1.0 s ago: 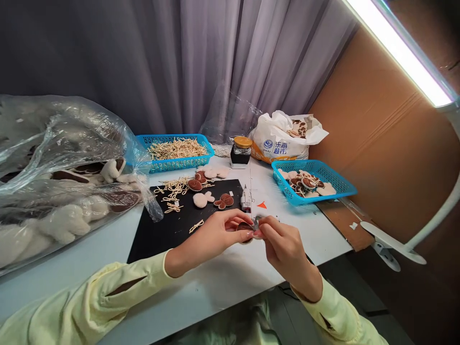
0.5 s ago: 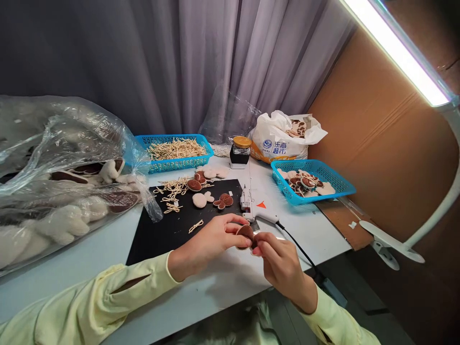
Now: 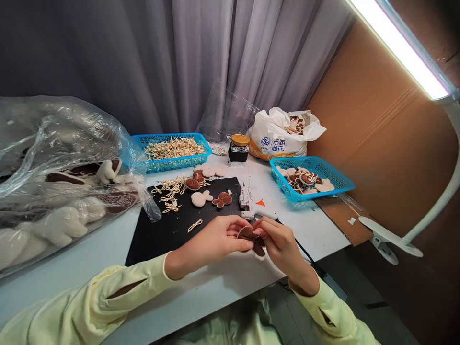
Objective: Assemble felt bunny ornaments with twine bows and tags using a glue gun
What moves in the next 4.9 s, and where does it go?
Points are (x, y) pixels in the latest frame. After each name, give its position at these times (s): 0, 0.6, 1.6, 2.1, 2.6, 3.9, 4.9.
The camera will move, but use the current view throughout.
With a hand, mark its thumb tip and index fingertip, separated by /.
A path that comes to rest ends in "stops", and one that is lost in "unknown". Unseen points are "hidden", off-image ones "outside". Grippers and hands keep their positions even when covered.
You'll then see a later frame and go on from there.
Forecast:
brown and white felt bunny ornament: (252, 240) (256, 234) (245, 238) (252, 236) (255, 239) (255, 228) (253, 236)
left hand: (259, 246)/(256, 233) (259, 231)/(262, 235) (252, 233)/(244, 238) (261, 235)/(259, 236) (259, 238)/(262, 239) (254, 232)/(259, 231) (258, 234)/(254, 239)
right hand: (260, 227)/(258, 244) (259, 230)/(254, 245) (250, 250)/(243, 253) (266, 230)/(259, 240) (257, 226)/(259, 245) (273, 232)/(262, 234) (264, 227)/(262, 237)

